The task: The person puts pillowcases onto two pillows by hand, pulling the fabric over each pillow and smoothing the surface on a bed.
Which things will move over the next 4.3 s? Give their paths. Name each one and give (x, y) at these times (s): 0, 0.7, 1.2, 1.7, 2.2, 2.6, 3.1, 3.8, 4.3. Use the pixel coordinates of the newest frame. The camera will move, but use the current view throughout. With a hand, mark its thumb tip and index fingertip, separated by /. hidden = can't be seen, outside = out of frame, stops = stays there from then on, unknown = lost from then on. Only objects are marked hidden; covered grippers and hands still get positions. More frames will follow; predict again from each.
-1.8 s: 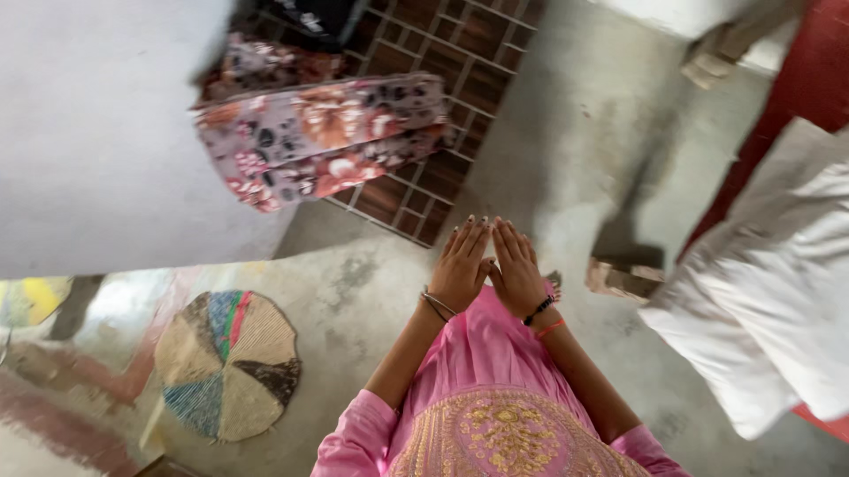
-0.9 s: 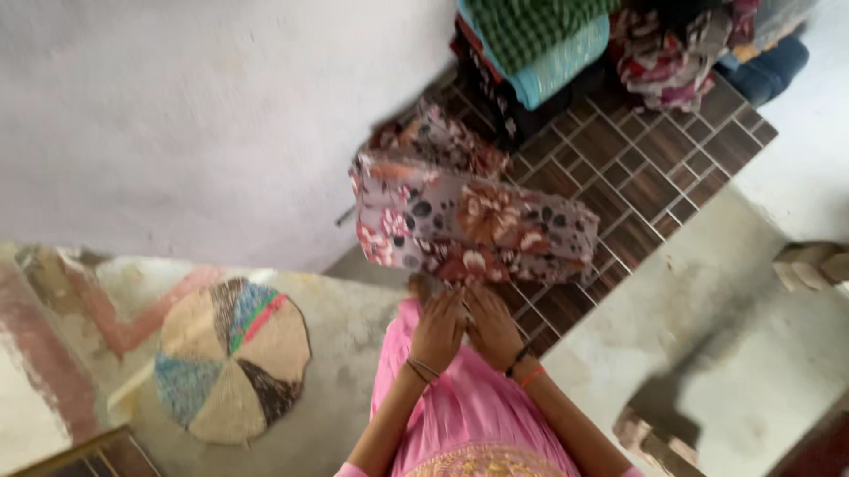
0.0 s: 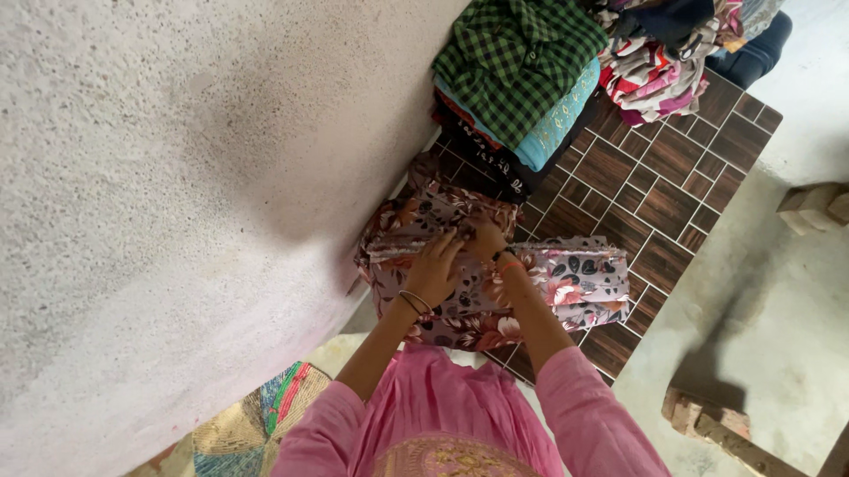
floral pillowcase: (458, 216) (537, 330) outside outside outside outside outside outside outside
left hand: (458, 270)/(459, 240) (493, 281)/(501, 268) outside outside outside outside outside outside outside
right hand: (461, 237)/(460, 223) (579, 383)/(589, 361) (597, 476)/(632, 472) outside outside outside outside outside outside

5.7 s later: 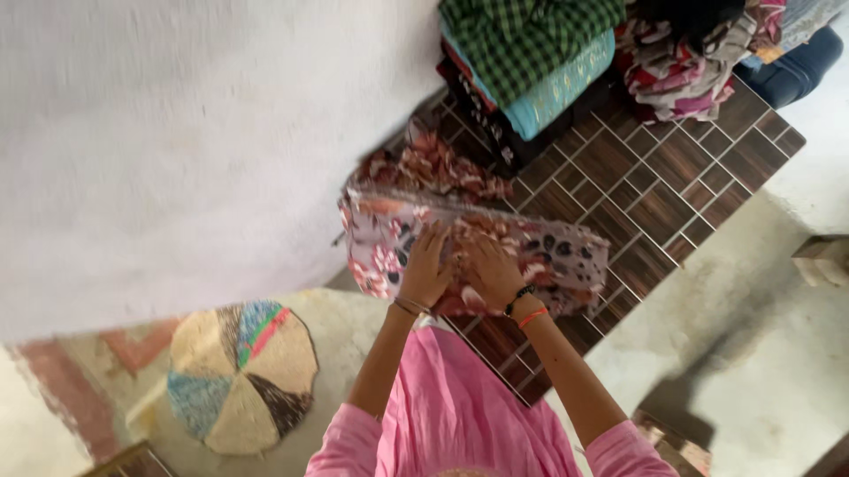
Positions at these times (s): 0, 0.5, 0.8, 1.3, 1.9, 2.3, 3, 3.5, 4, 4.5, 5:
floral pillowcase: (431, 166) (426, 157) (454, 146) (462, 396) outside outside outside outside outside outside outside
left hand: (450, 261)/(446, 227) (416, 159)/(408, 153) (441, 168)/(440, 161) (397, 372)/(442, 328) outside outside outside outside outside outside outside
right hand: (466, 267)/(461, 237) (434, 214)/(444, 190) (438, 202)/(493, 163) (449, 404)/(472, 400) outside outside outside outside outside outside outside

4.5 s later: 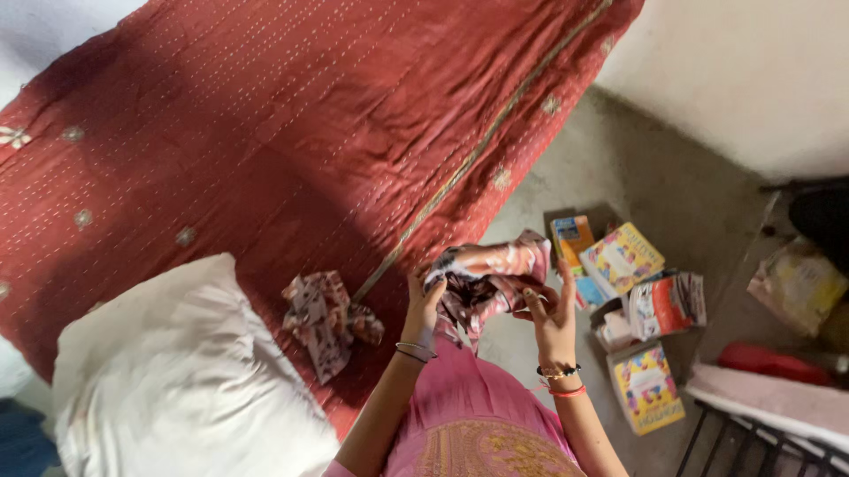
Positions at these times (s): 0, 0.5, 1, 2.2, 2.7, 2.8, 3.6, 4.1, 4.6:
floral pillowcase: (486, 281) (410, 245) (432, 209) (394, 157) (412, 157) (418, 150) (450, 147) (452, 153) (439, 155)
left hand: (442, 284)/(436, 267) (413, 242)/(419, 232) (428, 199)/(429, 190) (324, 250)/(310, 239) (294, 221)/(290, 220) (304, 196)/(308, 187) (435, 133)/(422, 126) (443, 137)/(429, 129) (377, 191)/(369, 184)
right hand: (530, 295)/(556, 265) (450, 261)/(454, 221) (469, 162)/(462, 164) (474, 56)/(468, 52) (502, 79)/(501, 72) (505, 102)/(500, 92) (444, 121)/(437, 130) (454, 141)/(450, 140) (446, 82)/(442, 85)

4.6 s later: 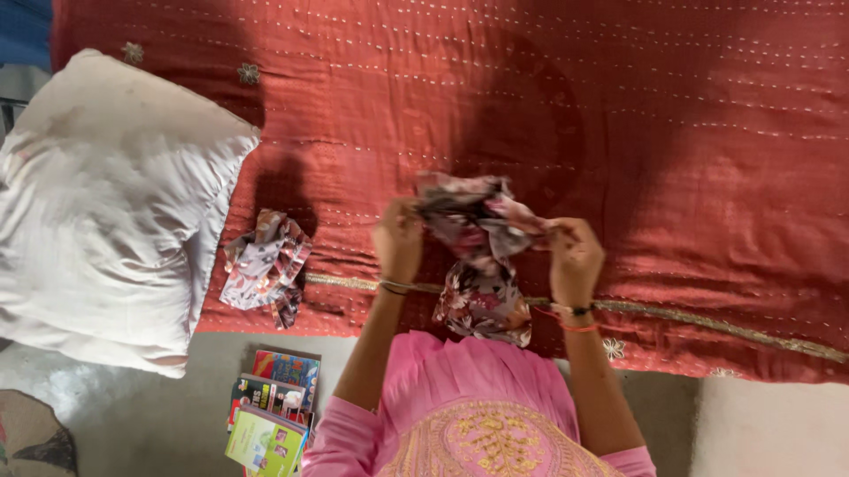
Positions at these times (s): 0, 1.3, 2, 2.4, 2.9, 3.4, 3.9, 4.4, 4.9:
floral pillowcase: (480, 245) (441, 29) (420, 90) (443, 157) (437, 187) (433, 204) (413, 228) stops
left hand: (413, 212)/(416, 200) (453, 243)/(454, 244) (412, 255)/(416, 252) (379, 275)/(378, 273) (368, 307)/(375, 313) (370, 318)/(366, 319) (377, 321)/(373, 295) (391, 328)/(375, 305) (325, 379)/(309, 343)
right hand: (552, 227)/(548, 224) (445, 226)/(453, 196) (462, 243)/(468, 238) (549, 257)/(545, 263) (553, 254)/(560, 248) (558, 285)/(556, 280) (483, 323)/(480, 296) (433, 321)/(436, 299) (329, 369)/(324, 337)

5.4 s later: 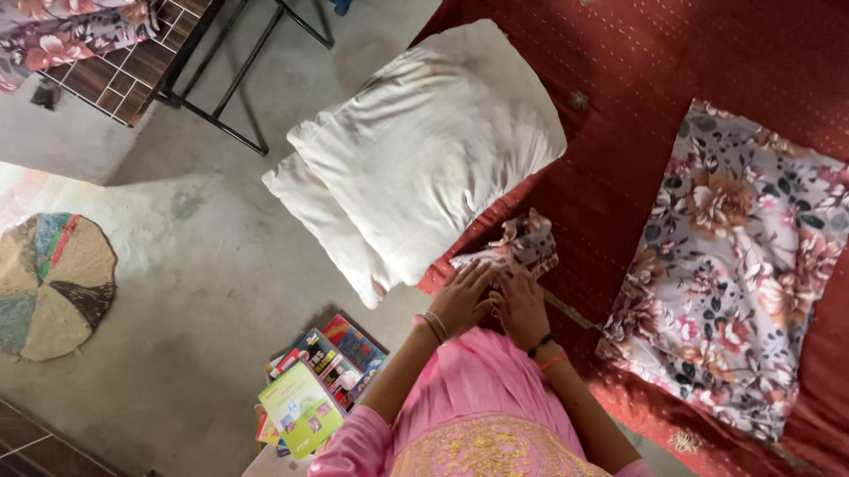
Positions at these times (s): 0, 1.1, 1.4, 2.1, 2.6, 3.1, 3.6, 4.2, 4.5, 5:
floral pillowcase: (730, 265) (730, 265) (730, 265) (730, 265) (730, 265) (730, 265) (730, 265) (730, 265) (683, 170) (686, 169)
white pillow: (431, 152) (494, 124) (504, 92) (510, 103) (503, 120) (538, 139) (600, 232) (603, 321) (603, 316) (618, 301)
left hand: (494, 303)/(495, 267) (464, 89)/(443, 54) (471, 93)/(454, 54) (465, 227)/(444, 220) (442, 183)/(448, 173) (445, 184)/(449, 164) (494, 233)/(504, 224) (520, 209)/(522, 206) (547, 226)/(556, 215) (555, 200)/(552, 200)
right hand: (495, 295)/(500, 266) (522, 168)/(562, 185) (541, 149)/(573, 132) (452, 153)/(507, 151) (487, 163)/(510, 163) (526, 200)/(537, 207) (572, 285)/(581, 301) (579, 358)/(592, 367) (574, 375)/(589, 375) (594, 372)/(605, 369)

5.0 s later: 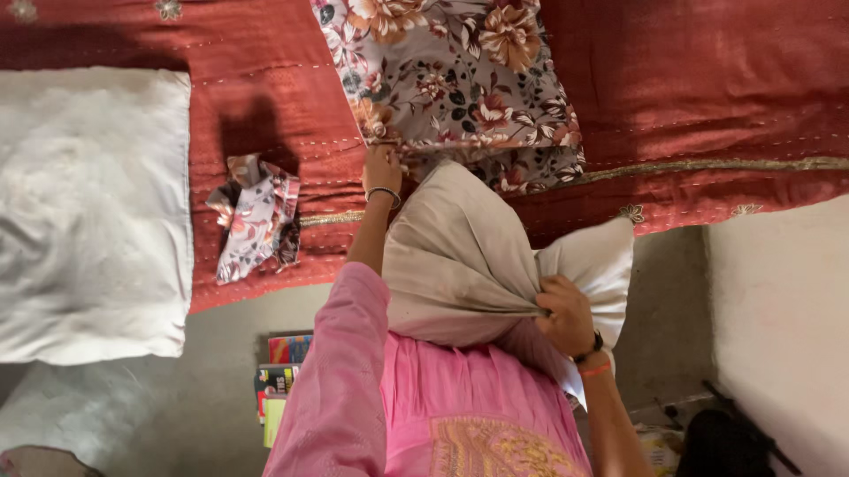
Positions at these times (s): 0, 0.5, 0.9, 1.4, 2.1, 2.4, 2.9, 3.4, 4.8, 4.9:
floral pillowcase: (448, 80) (430, 109) (484, 99) (487, 61) (493, 67) (491, 59) (512, 92) (514, 93) (468, 115) (452, 135)
white pillow: (501, 265) (545, 256) (594, 234) (590, 214) (579, 209) (581, 209) (580, 209) (581, 215) (565, 242) (561, 245)
left hand: (394, 156)/(391, 156) (363, 202)/(360, 197) (443, 199)/(435, 190) (449, 166)/(424, 157) (443, 195)/(431, 200) (449, 203)/(443, 205) (493, 206)/(466, 209) (469, 151)/(457, 141) (573, 105)/(579, 42) (527, 121)/(522, 95)
right hand: (541, 314)/(547, 307) (596, 269)/(610, 271) (616, 235)/(645, 240) (616, 218)/(648, 225) (607, 221)/(638, 228) (606, 223)/(636, 229) (595, 227)/(624, 231) (589, 240)/(617, 243) (557, 280)/(574, 280) (556, 285)/(573, 284)

